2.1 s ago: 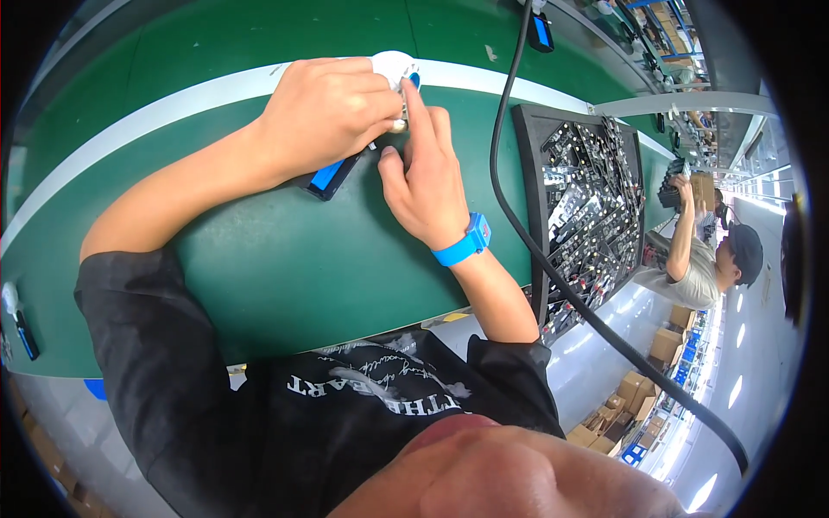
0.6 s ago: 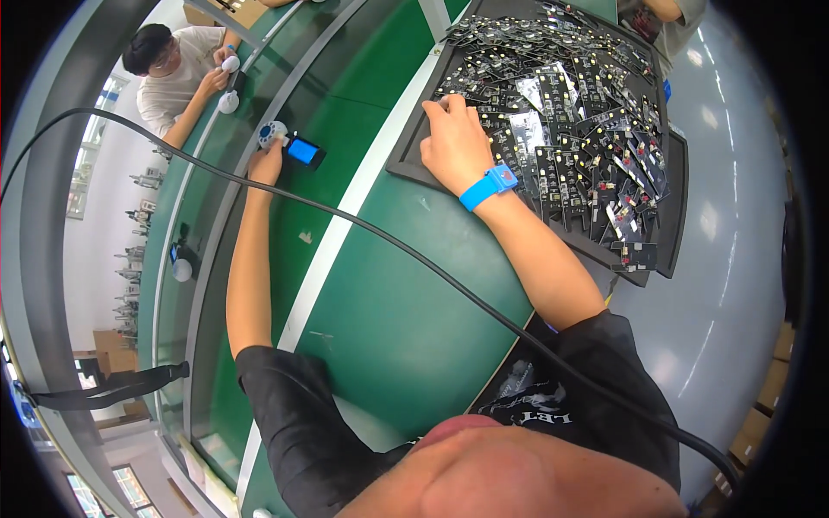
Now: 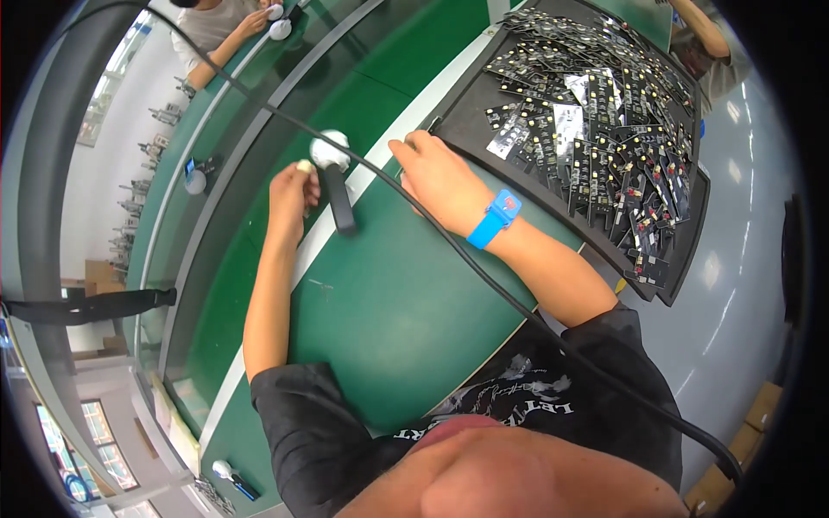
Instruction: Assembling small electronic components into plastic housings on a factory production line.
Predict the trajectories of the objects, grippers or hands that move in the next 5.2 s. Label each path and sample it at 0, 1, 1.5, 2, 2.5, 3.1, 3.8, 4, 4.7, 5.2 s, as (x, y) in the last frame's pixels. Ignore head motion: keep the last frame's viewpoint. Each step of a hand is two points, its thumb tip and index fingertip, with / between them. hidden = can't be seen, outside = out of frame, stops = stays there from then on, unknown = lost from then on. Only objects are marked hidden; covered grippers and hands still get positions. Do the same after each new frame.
white mini fan with black handle and blue battery: (334, 176) (335, 237) (344, 242) (347, 241) (334, 254) (333, 263) (371, 251) (313, 168) (223, 124) (223, 124)
white mini fan with black handle and blue battery: (234, 479) (234, 479) (234, 479) (234, 479) (234, 479) (234, 479) (234, 479) (234, 479) (225, 491) (239, 422)
black circuit board: (427, 131) (418, 192) (393, 242) (397, 224) (382, 234) (379, 242) (402, 205) hidden hidden hidden
left hand: (306, 165)/(317, 171) (353, 251)/(331, 204) (347, 225)/(350, 220) (356, 228)/(355, 215) (356, 235)/(352, 223) (356, 241)/(348, 237) (371, 216)/(368, 191) (283, 153)/(280, 150) (219, 475)/(207, 478) (256, 410)/(233, 396)
right hand: (402, 180)/(394, 148) (431, 202)/(412, 178) (386, 237)/(366, 227) (392, 217)/(372, 204) (374, 228)/(353, 202) (373, 235)/(346, 217) (399, 173)/(378, 153) (487, 122)/(473, 96) (531, 113)/(504, 98) (530, 109)/(511, 104)

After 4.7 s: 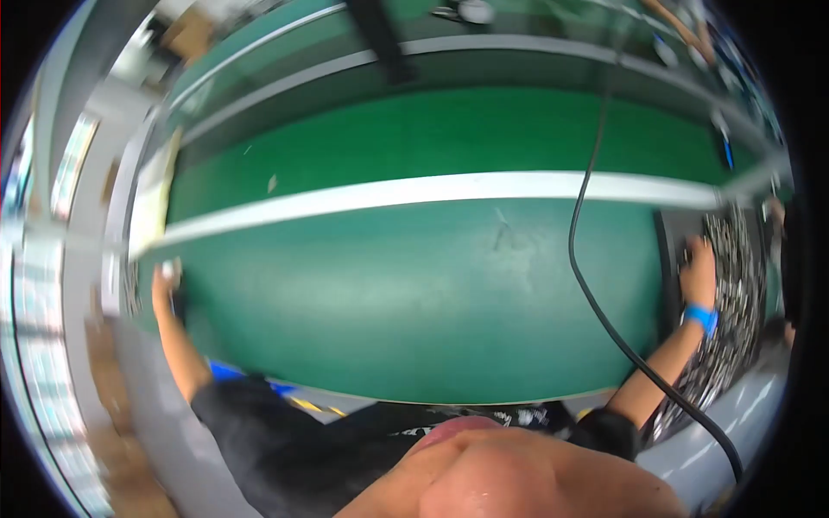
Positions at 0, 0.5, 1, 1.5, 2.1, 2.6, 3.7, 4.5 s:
white mini fan with black handle and blue battery: (174, 287) (281, 255) (548, 235) (568, 240) (571, 253) (568, 241) (555, 234) (556, 232)
black circuit board: hidden (697, 281) (602, 226) (615, 214) (610, 261) (591, 249) (573, 228) (564, 226)
left hand: (178, 263)/(162, 256) (285, 247)/(274, 215) (550, 227)/(555, 175) (541, 229)/(565, 208) (541, 249)/(555, 247) (553, 241)/(563, 232) (559, 227)/(559, 221) (549, 227)/(548, 220)
right hand: (694, 269)/(690, 240) (709, 276)/(705, 260) (608, 254)/(612, 245) (605, 247)/(618, 225) (605, 277)/(600, 226) (590, 270)/(586, 218) (581, 253)/(577, 201) (570, 260)/(568, 209)

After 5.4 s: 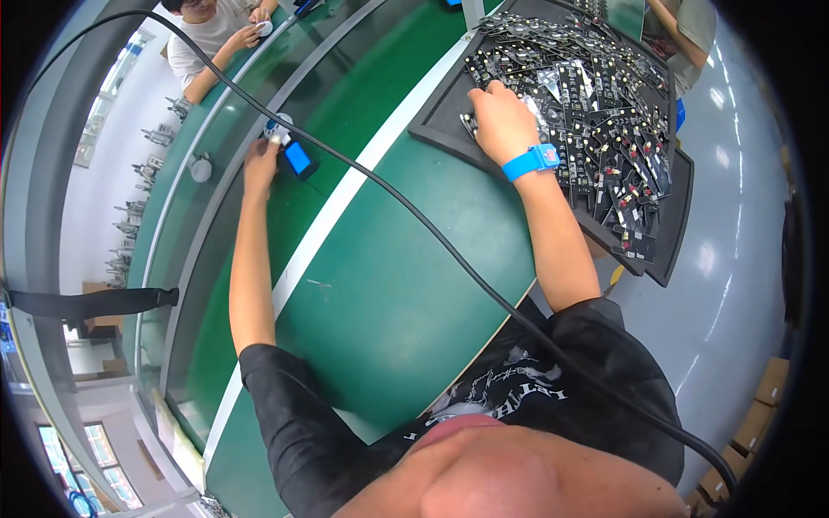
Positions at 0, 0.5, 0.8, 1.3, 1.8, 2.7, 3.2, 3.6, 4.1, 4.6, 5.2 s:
white mini fan with black handle and blue battery: (290, 146) (346, 227) (361, 235) (365, 234) (356, 246) (337, 257) (252, 232) (214, 163) stops
white mini fan with black handle and blue battery: (351, 71) (351, 71) (351, 71) (351, 71) (351, 71) (351, 71) (351, 71) (351, 71) (353, 108) (303, 266) (285, 294)
black circuit board: (471, 124) (414, 116) (424, 198) (431, 189) (365, 220) (355, 235) hidden hidden hidden hidden hidden
black circuit board: hidden hidden hidden hidden hidden hidden hidden hidden (410, 134) (382, 195) (399, 201)
left hand: (271, 143)/(264, 147) (326, 210)/(327, 208) (339, 227)/(341, 218) (341, 220)/(344, 211) (347, 235)/(342, 229) (341, 240)/(330, 230) (222, 232)/(232, 234) (221, 150)/(220, 150) (336, 111)/(334, 108) (328, 242)/(336, 230) (332, 245)/(335, 232)
right hand: (490, 118)/(477, 98) (438, 104)/(419, 85) (422, 137)/(405, 128) (443, 183)/(422, 173) (375, 225)/(351, 206) (368, 247)/(331, 225) (444, 128)/(442, 111) (448, 127)/(445, 110) (420, 133)/(408, 110) (386, 193)/(364, 177) (405, 207)/(388, 189)

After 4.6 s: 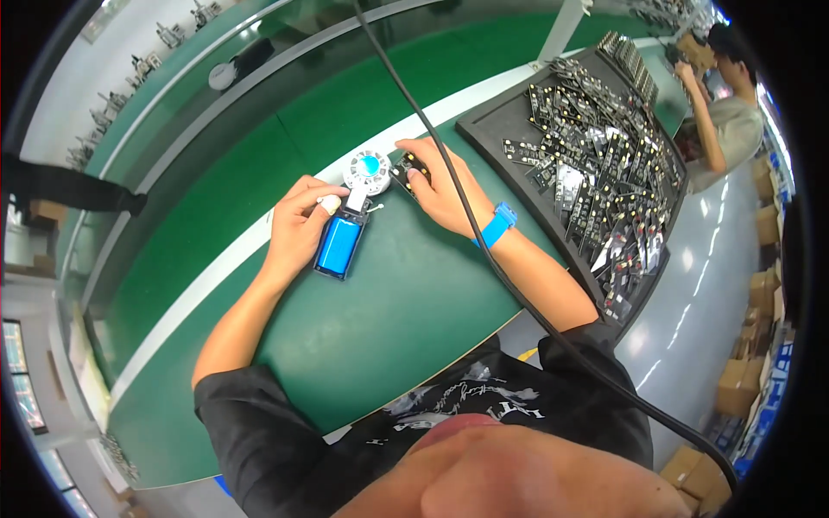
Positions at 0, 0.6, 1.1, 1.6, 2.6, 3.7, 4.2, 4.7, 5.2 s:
white mini fan with black handle and blue battery: (352, 214) (292, 245) (262, 269) (262, 271) (262, 282) (243, 298) (240, 304) (237, 309) (167, 313)
black circuit board: (409, 172) (418, 185) (380, 209) (394, 190) (389, 203) (383, 218) (384, 216) (383, 217) (393, 232)
left hand: (331, 198)/(343, 189) (335, 203)/(344, 191) (343, 209)/(347, 201) (346, 205)/(350, 194) (364, 227)/(357, 223) (358, 221)/(353, 220) stops
right hand: (414, 172)/(400, 147) (422, 194)/(412, 169) (378, 215)/(357, 174) (396, 194)/(379, 140) (398, 197)/(405, 179) (391, 232)/(403, 236) (395, 229)/(399, 236) (395, 229)/(399, 236) (402, 236)/(377, 230)

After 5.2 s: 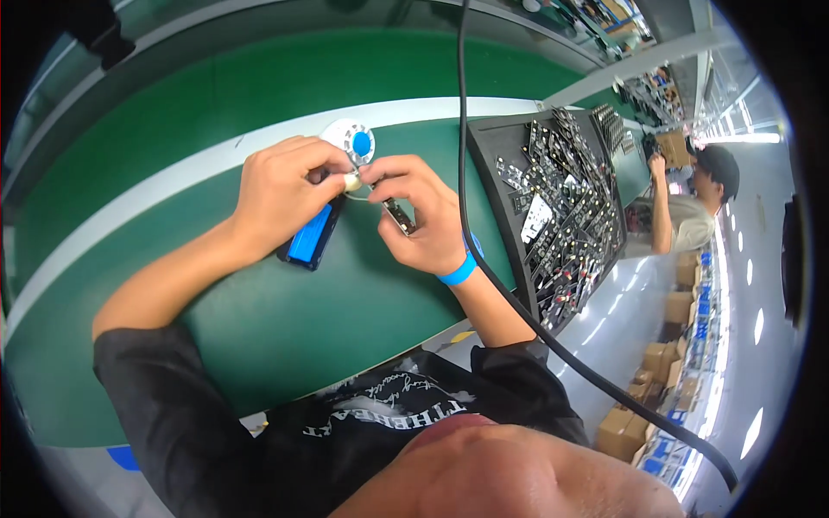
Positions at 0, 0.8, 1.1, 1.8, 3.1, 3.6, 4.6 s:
white mini fan with black handle and blue battery: (329, 194) (522, 226) (437, 186) outside outside hidden hidden
black circuit board: (389, 205) (393, 174) (367, 168) hidden hidden hidden hidden
left hand: (345, 180)/(345, 171) (353, 176)/(353, 154) (363, 120)/(359, 113) (284, 94)/(291, 81) (245, 47)/(243, 32) stops
right hand: (392, 212)/(378, 197) (397, 189)/(383, 172) (453, 136)/(451, 115) (492, 166)/(498, 144) (509, 149)/(514, 140) (500, 150)/(505, 145) (494, 150)/(499, 144)

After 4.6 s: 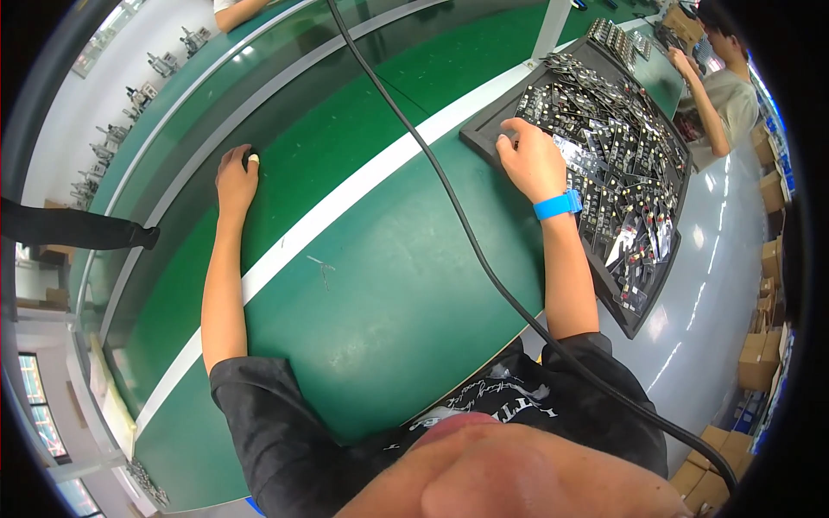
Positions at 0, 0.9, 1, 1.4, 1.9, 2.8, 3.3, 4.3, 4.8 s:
black circuit board: hidden hidden hidden hidden (484, 135) (476, 152) stops
right hand: (503, 138)/(507, 128) (509, 130)/(509, 117) (509, 129)/(508, 116) (511, 121)/(506, 111) (477, 135)/(465, 125) (463, 150)/(452, 136) (470, 146)/(461, 134) stops

